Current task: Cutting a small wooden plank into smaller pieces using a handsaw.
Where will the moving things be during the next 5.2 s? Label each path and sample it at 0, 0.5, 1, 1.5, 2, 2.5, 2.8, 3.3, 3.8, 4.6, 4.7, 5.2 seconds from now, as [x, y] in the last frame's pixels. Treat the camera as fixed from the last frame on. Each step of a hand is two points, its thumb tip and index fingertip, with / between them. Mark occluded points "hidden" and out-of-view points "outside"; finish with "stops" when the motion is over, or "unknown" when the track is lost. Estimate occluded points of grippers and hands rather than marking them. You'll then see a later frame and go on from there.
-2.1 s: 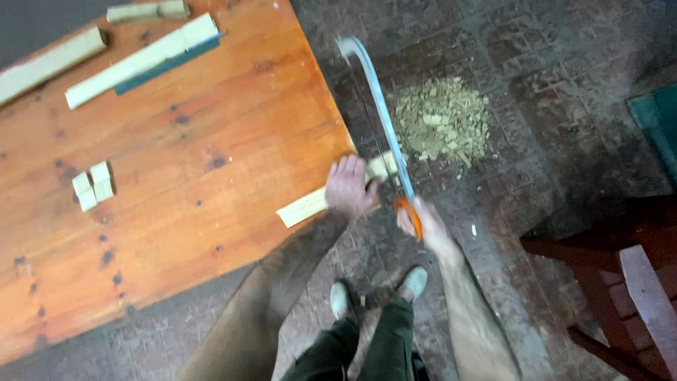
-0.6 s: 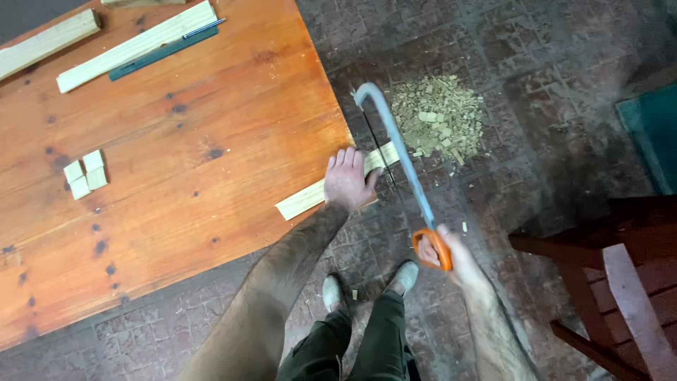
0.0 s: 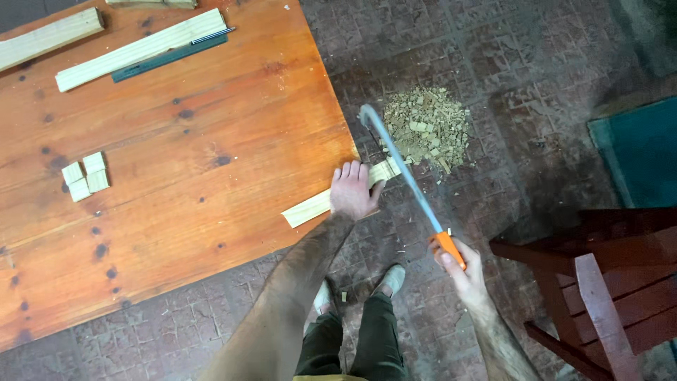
hacksaw with orange handle: [413, 185] [410, 177] [411, 177] [415, 178] [390, 146] [385, 146] [377, 137] [378, 137] [389, 153] [386, 152] [400, 162] [382, 145]
right hand: [439, 254]/[430, 246] [438, 230]/[432, 237] [444, 228]/[442, 236] [450, 232]/[445, 248] [404, 175]/[406, 191] [398, 168]/[404, 191] [389, 147]/[396, 180] [394, 146]/[396, 171] [404, 168]/[414, 210] [398, 166]/[404, 194] [421, 181]/[424, 212] [394, 160]/[397, 198]

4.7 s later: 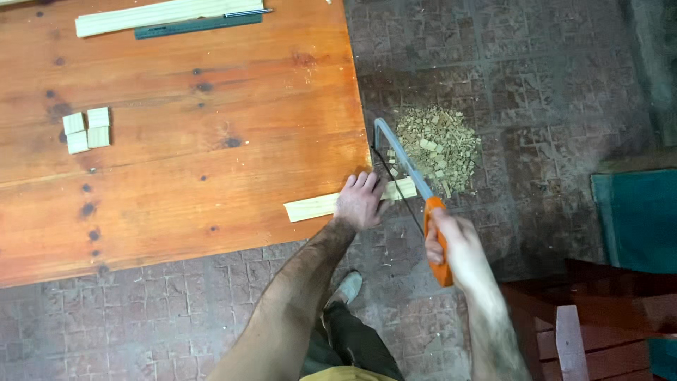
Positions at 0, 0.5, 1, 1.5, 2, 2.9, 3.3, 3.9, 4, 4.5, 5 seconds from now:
hacksaw with orange handle: [417, 182] [402, 161] [408, 165] [414, 184] [425, 194] [427, 196] [425, 205] [430, 203] [435, 204] [481, 172] [469, 180]
small pale wooden plank: [350, 200] [349, 200] [351, 199] [348, 199] [350, 197] [351, 196] [349, 201] [352, 196] [352, 196] [352, 195] [349, 185]
left hand: [389, 204]/[381, 188] [387, 202]/[380, 187] [389, 203]/[383, 183] [387, 202]/[382, 182] [388, 202]/[383, 183] [393, 199]/[381, 182] [389, 205]/[385, 182] [394, 201]/[385, 182] [393, 195]/[385, 174] [388, 202]/[381, 186] [382, 184]/[376, 177]
right hand: [435, 206]/[431, 237] [412, 179]/[405, 217] [420, 179]/[415, 211] [427, 208]/[422, 250] [444, 233]/[434, 262] [450, 240]/[443, 277] [441, 243]/[433, 274] [450, 259]/[443, 288] [458, 275]/[451, 296] [496, 276]/[474, 275] [475, 263]/[456, 268]

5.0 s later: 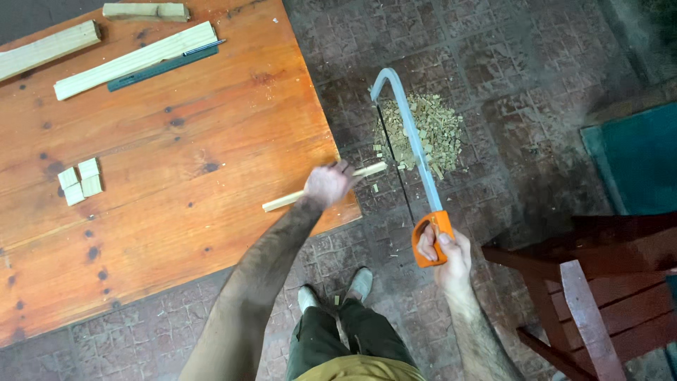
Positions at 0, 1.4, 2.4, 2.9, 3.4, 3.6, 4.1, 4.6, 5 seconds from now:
hacksaw with orange handle: [421, 161] [424, 166] [369, 137] [360, 139] [363, 139] [360, 142] [370, 166] stops
right hand: [440, 236]/[426, 244] [438, 240]/[425, 243] [392, 204]/[382, 219] [384, 204]/[378, 220] [385, 207]/[380, 223] [381, 211]/[376, 225] [390, 230]/[384, 248] stops

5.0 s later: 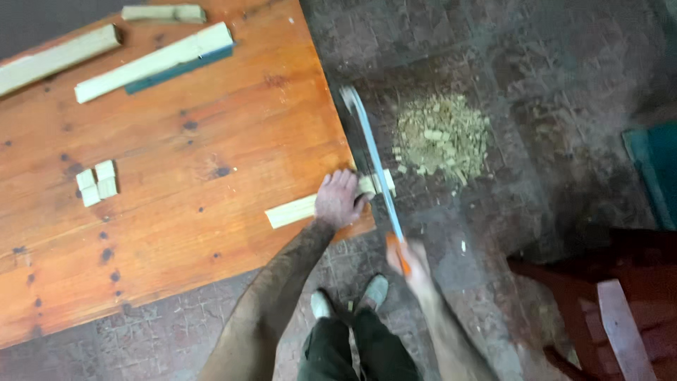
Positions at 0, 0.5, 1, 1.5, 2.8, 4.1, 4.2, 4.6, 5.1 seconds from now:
hacksaw with orange handle: [382, 178] [375, 152] [382, 177] [387, 193] [395, 191] [392, 189] [383, 189] [389, 199] [394, 185]
right hand: [405, 243]/[399, 265] [396, 218]/[390, 237] [398, 244]/[394, 260] [406, 258]/[401, 274] [413, 254]/[403, 275] [408, 255]/[401, 278] [401, 254]/[395, 274] [404, 265]/[401, 285] [422, 242]/[399, 248]

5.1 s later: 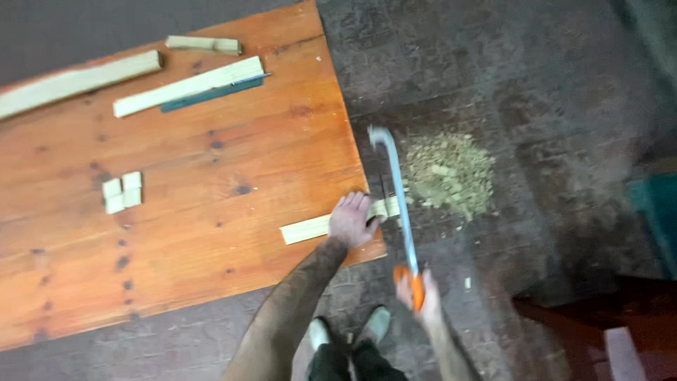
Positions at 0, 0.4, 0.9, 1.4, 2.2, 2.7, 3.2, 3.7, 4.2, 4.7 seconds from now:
hacksaw with orange handle: [403, 214] [398, 222] [392, 219] [390, 230] [387, 189] [391, 201] [393, 202] [390, 189] [387, 182] [383, 190]
right hand: [428, 272]/[405, 275] [428, 281]/[402, 294] [420, 275]/[407, 303] [416, 282]/[403, 303] [394, 228]/[386, 255] [400, 219]/[394, 248] [399, 215]/[393, 248] [389, 227]/[386, 232] [381, 197]/[386, 213] [374, 205]/[383, 221]

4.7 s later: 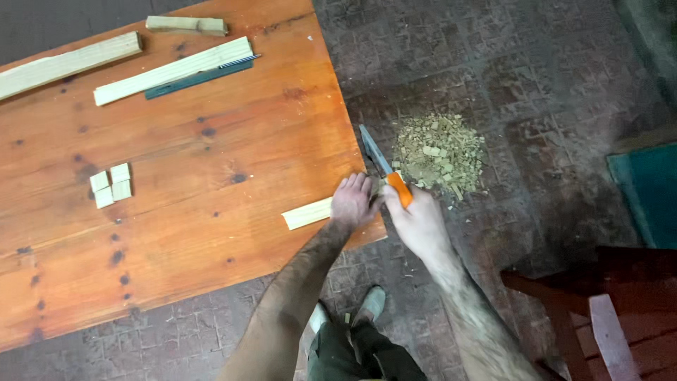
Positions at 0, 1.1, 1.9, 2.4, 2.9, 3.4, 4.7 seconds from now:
right hand: [383, 192]/[392, 207] [394, 187]/[398, 201] [389, 181]/[393, 195] [391, 184]/[393, 193] [395, 186]/[394, 189] [392, 185]/[390, 186] [397, 212]/[401, 207]

